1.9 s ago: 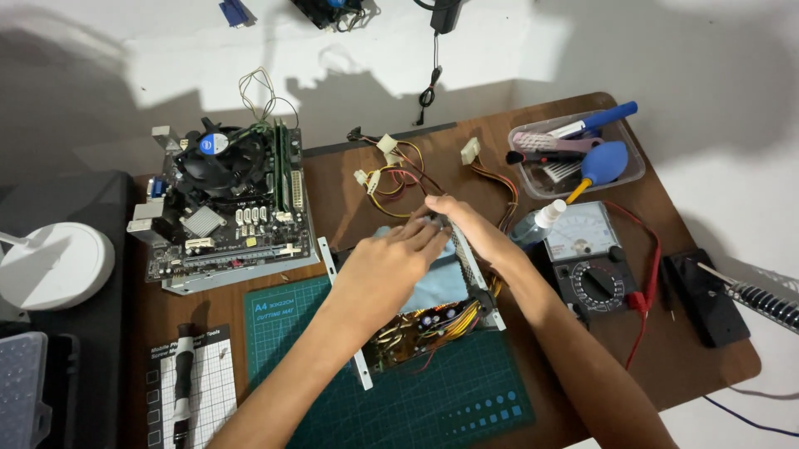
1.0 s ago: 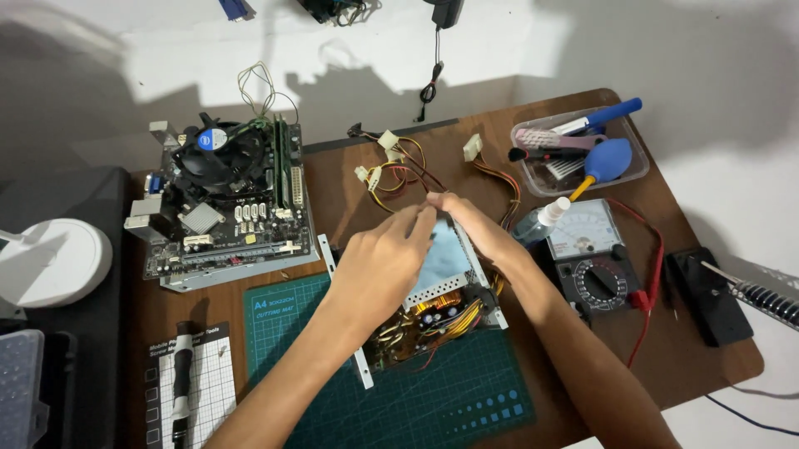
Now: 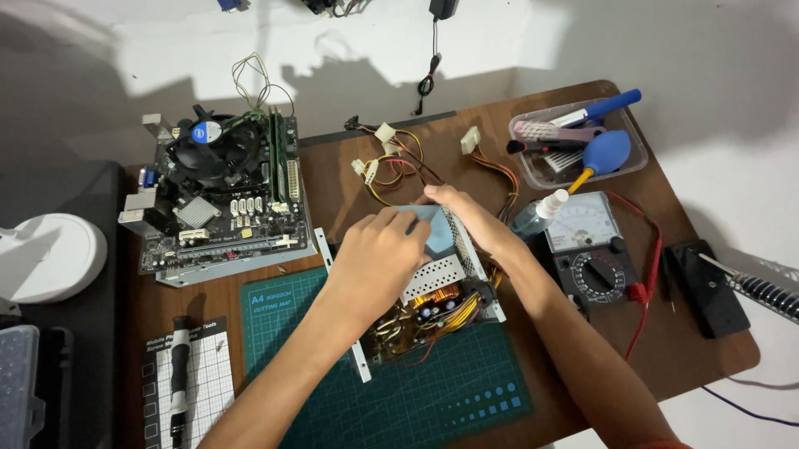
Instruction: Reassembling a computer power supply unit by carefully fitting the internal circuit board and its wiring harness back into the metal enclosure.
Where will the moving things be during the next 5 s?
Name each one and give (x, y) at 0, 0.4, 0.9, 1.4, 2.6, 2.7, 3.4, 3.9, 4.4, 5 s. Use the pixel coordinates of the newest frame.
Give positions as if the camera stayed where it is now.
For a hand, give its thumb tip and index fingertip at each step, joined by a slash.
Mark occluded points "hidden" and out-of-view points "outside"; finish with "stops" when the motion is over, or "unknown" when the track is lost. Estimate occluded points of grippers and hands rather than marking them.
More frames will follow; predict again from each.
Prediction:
light blue cleaning cloth: (434, 231) (434, 231) (433, 230) (434, 233) (440, 254) (440, 253) (446, 255) (431, 263) (435, 244) (435, 231)
left hand: (415, 258)/(422, 230) (422, 253)/(419, 229) (426, 262)/(408, 270) (428, 249)/(412, 253) (446, 278)/(426, 216) (448, 282)/(425, 220) (446, 260)/(442, 229) (416, 241)/(414, 244) (402, 245)/(404, 228) (410, 245)/(418, 243)
right hand: (418, 188)/(404, 194) (422, 188)/(407, 203) (415, 188)/(413, 194) (437, 185)/(419, 192) (406, 185)/(401, 195) (404, 182)/(400, 192) (404, 185)/(407, 197) (420, 187)/(409, 212) (423, 188)/(415, 203) (429, 189)/(420, 190)

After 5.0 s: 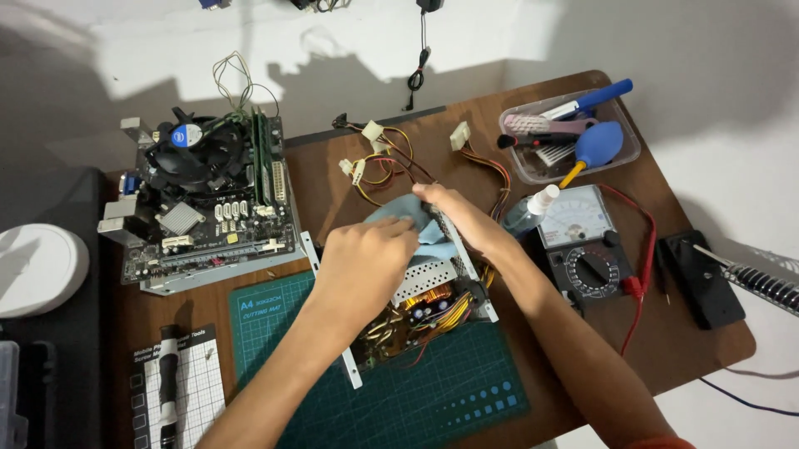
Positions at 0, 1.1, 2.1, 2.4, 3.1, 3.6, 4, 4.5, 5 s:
light blue cleaning cloth: (424, 231) (418, 231) (446, 264) (432, 263) (438, 254) (431, 259) (428, 261) (417, 269) (432, 264)
left hand: (400, 245)/(408, 243) (396, 243)/(403, 233) (416, 257)/(429, 240) (411, 258)/(445, 259) (412, 261)/(454, 247) (422, 269)/(446, 209) (424, 264)/(447, 254) (425, 274)/(442, 272) (424, 268)/(446, 253)
right hand: (417, 188)/(409, 188) (406, 188)/(387, 206) (410, 186)/(392, 211) (410, 188)/(391, 210) (410, 184)/(392, 206) (414, 199)/(397, 214) (412, 185)/(391, 209) (401, 186)/(391, 195) (413, 185)/(394, 211)

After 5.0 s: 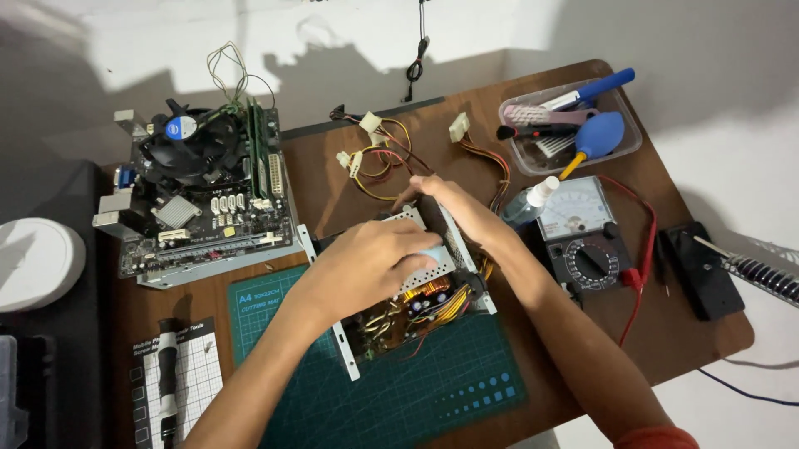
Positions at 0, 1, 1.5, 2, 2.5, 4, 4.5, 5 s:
light blue cleaning cloth: (429, 257) (408, 228) stops
left hand: (421, 261)/(444, 246) (399, 229)/(396, 221) (408, 236)/(395, 234) (406, 249)/(406, 230) (404, 239)/(408, 228) (413, 235)/(406, 224) (413, 247)/(405, 221) (419, 245)/(406, 221)
right hand: (411, 178)/(392, 204) (398, 172)/(397, 162) (410, 177)/(386, 193) (396, 174)/(385, 181) unknown

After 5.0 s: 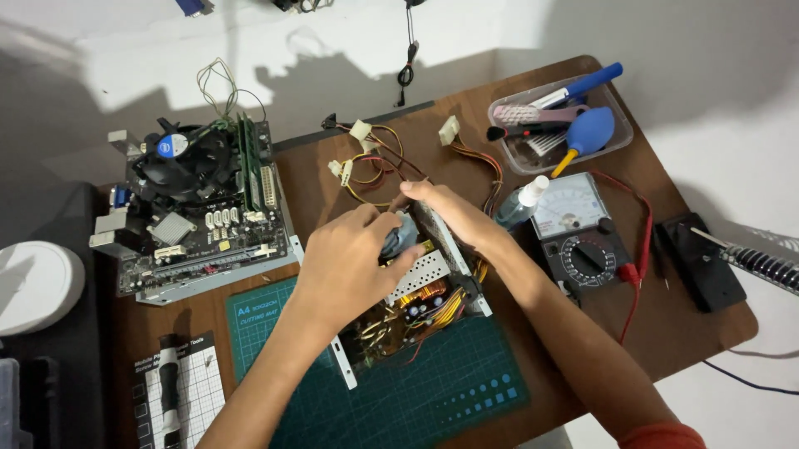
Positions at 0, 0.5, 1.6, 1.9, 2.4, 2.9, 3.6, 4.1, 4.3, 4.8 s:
light blue cleaning cloth: (402, 236) (404, 234) (406, 237) (412, 224) (400, 235) (391, 242) (395, 232) (397, 225) (396, 233) (379, 215)
left hand: (411, 251)/(397, 227) (399, 249)/(393, 227) (390, 256)/(385, 226) (391, 240)/(391, 236) (371, 249)/(401, 210) (372, 229)/(395, 227) (379, 237)/(399, 208) (395, 234)/(383, 224) (414, 252)/(386, 233) (372, 233)/(392, 223)

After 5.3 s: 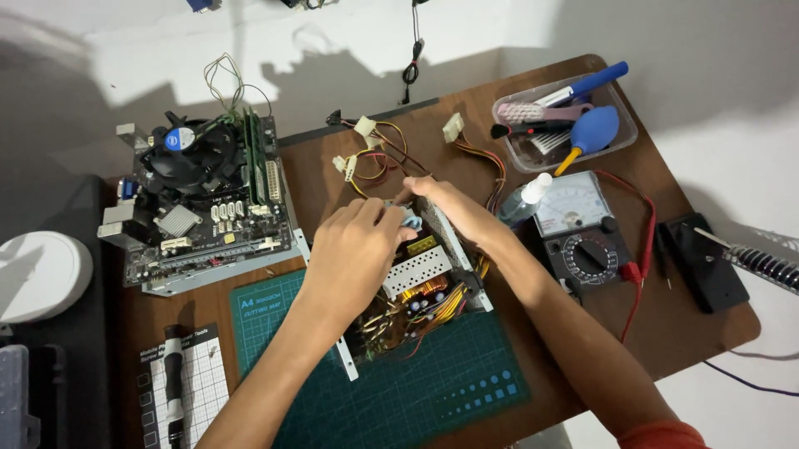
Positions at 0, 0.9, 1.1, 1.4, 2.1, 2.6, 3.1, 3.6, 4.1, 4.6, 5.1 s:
light blue cleaning cloth: (408, 221) (400, 229) (403, 227) (406, 230) (414, 237) (419, 242) (417, 239) hidden hidden hidden hidden
left hand: (410, 230)/(393, 227) (383, 240)/(397, 227) (395, 235)/(394, 226) (388, 240)/(400, 229) (380, 248)/(398, 246) (401, 257)/(417, 255) (405, 263)/(428, 248) (399, 246)/(404, 256) (403, 265)/(408, 251) (389, 266)/(389, 252) (386, 268)/(389, 256)
right hand: (397, 181)/(390, 175) (395, 182)/(381, 197) (395, 182)/(381, 197) (395, 181)/(380, 200) (400, 180)/(384, 204) (401, 181)/(386, 202) (409, 181)/(395, 188) (397, 181)/(380, 200) (399, 177)/(385, 190) (394, 179)/(381, 195) (388, 177)/(381, 186)

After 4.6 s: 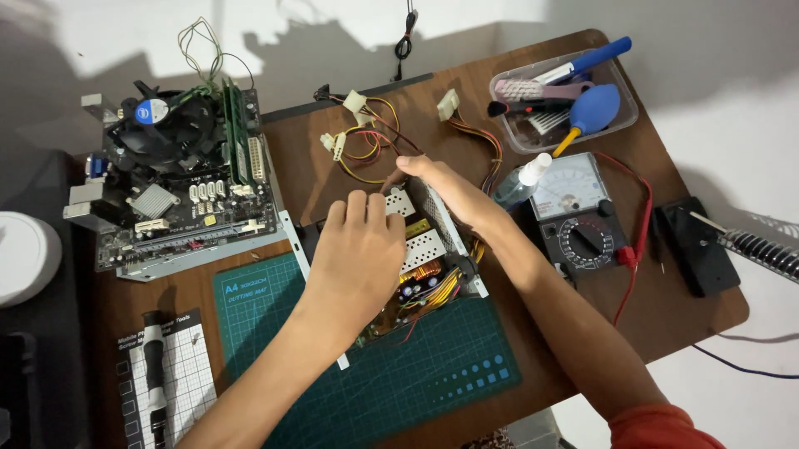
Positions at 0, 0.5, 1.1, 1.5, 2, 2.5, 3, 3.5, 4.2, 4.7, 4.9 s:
light blue cleaning cloth: hidden hidden (412, 240) (396, 242) (375, 244) (351, 246) (347, 256) (342, 265) (370, 218) hidden hidden
left hand: (379, 250)/(379, 235) (376, 252)/(379, 239) (405, 278)/(400, 243) (394, 258)/(400, 245) (393, 258)/(402, 249) (335, 253)/(360, 249) (329, 245)/(314, 270) (350, 276)/(310, 296) (366, 225)/(365, 195) (374, 228)/(375, 222) (375, 238)/(373, 238)
right hand: (384, 157)/(370, 175) (377, 155)/(371, 166) (398, 151)/(381, 174) (397, 153)/(381, 176) (398, 160)/(382, 184) (395, 162)/(377, 200) (397, 161)/(375, 197) (395, 160)/(376, 199) (381, 155)/(376, 171) (395, 157)/(374, 182) (397, 158)/(376, 187)

